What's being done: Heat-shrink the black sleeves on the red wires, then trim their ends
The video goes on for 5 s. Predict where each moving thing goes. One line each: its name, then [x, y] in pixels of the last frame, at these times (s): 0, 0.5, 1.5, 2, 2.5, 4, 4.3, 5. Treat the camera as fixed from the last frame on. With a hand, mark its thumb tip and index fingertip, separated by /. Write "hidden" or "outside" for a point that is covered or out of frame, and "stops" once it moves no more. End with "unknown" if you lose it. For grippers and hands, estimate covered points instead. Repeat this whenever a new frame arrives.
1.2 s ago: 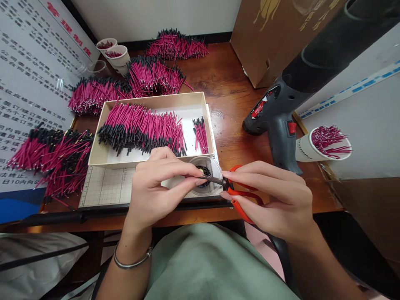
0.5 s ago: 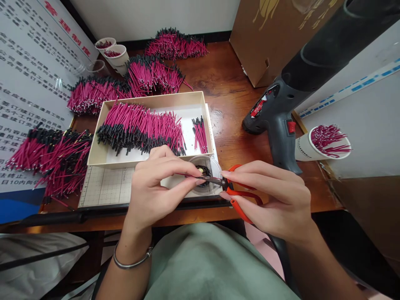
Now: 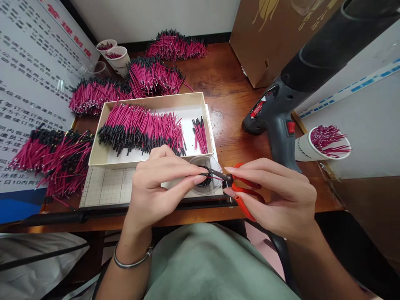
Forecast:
red wire with black sleeve: [214, 177] [210, 175] [215, 176] [209, 175] [210, 176] [211, 178] [213, 176] [205, 178]
left hand: [204, 173]/[208, 176] [203, 175]/[209, 178] [202, 175]/[211, 179] [202, 174]/[209, 179] [200, 176]/[209, 181] [202, 177]/[208, 181] [200, 174]/[203, 177] [106, 131]/[115, 118]
right hand: [230, 184]/[223, 177] [229, 183]/[223, 176] [232, 183]/[223, 178] [233, 183]/[220, 178] [229, 184]/[221, 178] [232, 183]/[223, 181] [237, 183]/[228, 178] [247, 178]/[233, 178]

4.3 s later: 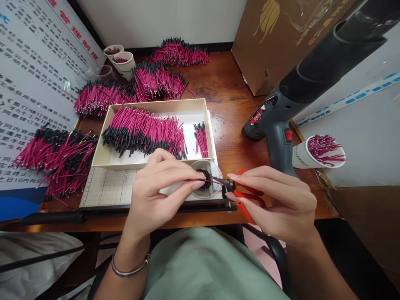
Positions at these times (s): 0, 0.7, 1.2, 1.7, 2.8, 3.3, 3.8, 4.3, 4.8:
orange-handled scissors: [238, 190] [240, 188] [237, 191] [235, 188] [236, 188] [235, 191] [238, 184] [245, 184] [256, 192]
left hand: [201, 178]/[204, 182] [115, 135]/[124, 123] [88, 76]/[83, 79] [180, 151]/[185, 149] [218, 189]/[225, 192] [116, 103]/[123, 103] [170, 150]/[175, 140] [199, 168]/[203, 175] [199, 144]/[209, 143]
right hand: [236, 188]/[228, 183] [246, 184]/[233, 183] [240, 187]/[227, 187] [239, 185]/[225, 184] [238, 185]/[223, 184] [239, 188]/[226, 188] [241, 181]/[228, 179] [248, 182]/[234, 180] [255, 190]/[244, 188]

